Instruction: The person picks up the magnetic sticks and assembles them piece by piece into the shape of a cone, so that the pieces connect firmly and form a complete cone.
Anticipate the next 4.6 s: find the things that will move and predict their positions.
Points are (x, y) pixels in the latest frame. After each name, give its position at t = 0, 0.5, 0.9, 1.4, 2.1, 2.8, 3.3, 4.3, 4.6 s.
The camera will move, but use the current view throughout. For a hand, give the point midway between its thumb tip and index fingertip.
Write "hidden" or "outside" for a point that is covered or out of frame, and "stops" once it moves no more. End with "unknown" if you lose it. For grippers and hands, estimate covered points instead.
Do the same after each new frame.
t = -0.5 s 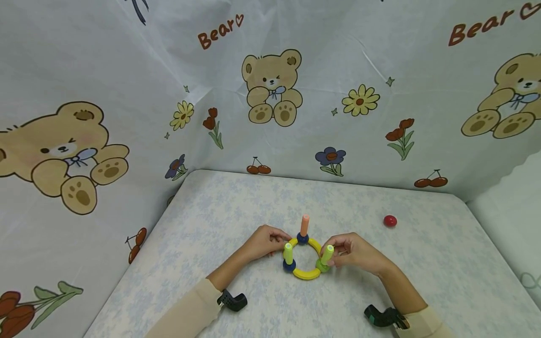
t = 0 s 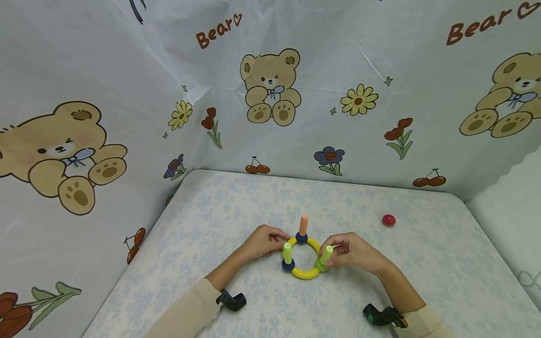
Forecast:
red magnetic ball: (388, 221) (388, 221) (388, 221) (388, 221) (388, 221) (387, 220) (373, 222) (351, 228) (346, 234)
right hand: (328, 260) (328, 261) (332, 258) (360, 228) (391, 213) (388, 220) (375, 221) (354, 229) (349, 234)

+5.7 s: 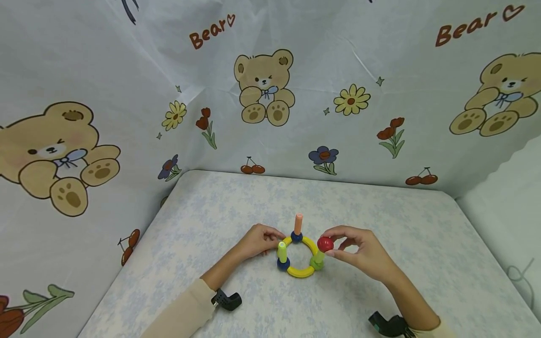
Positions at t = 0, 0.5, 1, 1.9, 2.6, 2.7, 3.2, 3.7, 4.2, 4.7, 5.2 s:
light green magnetic stick: (320, 255) (320, 255) (320, 255) (317, 255) (313, 256) (312, 256) (312, 257) (312, 256) (310, 254) (306, 252) (305, 252)
red magnetic ball: (325, 244) (325, 244) (325, 244) (317, 244) (307, 243) (305, 243) (304, 243) (304, 242) (303, 241) (299, 237) (298, 237)
left hand: (287, 241) (280, 245) (284, 253) (293, 254) (296, 255) (296, 255) (297, 256) (299, 258) (297, 256) (294, 251) (292, 251)
right hand: (330, 246) (330, 246) (329, 246) (321, 246) (309, 245) (309, 245) (307, 245) (306, 245) (317, 222) (306, 221) (311, 234)

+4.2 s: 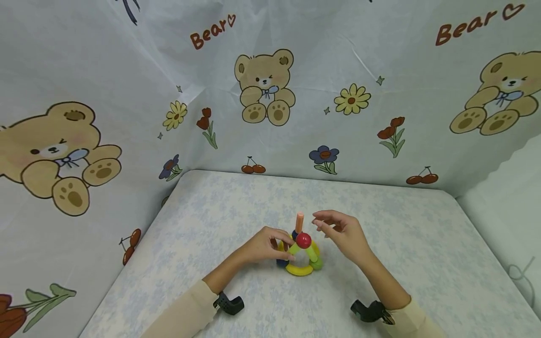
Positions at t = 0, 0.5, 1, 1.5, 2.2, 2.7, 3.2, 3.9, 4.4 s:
light green magnetic stick: (311, 253) (307, 251) (306, 251) (299, 249) (286, 249) stops
red magnetic ball: (303, 240) (300, 237) (299, 236) (293, 232) (283, 229) (284, 229) (284, 229) (287, 228) (291, 228)
light green magnetic stick: (292, 251) (289, 246) (288, 245) (283, 239) (278, 235) (279, 236) hidden hidden hidden
orange magnetic stick: (299, 223) (301, 220) (301, 220) (305, 221) (309, 232) (309, 231) (308, 232) (302, 234) (300, 236)
left hand: (298, 255) (294, 250) (293, 251) (287, 243) (280, 237) (282, 227) (284, 231) (289, 230) (293, 230)
right hand: (318, 221) (307, 220) (312, 233) (314, 247) (315, 261) (322, 231) (311, 231) (303, 234) (300, 236)

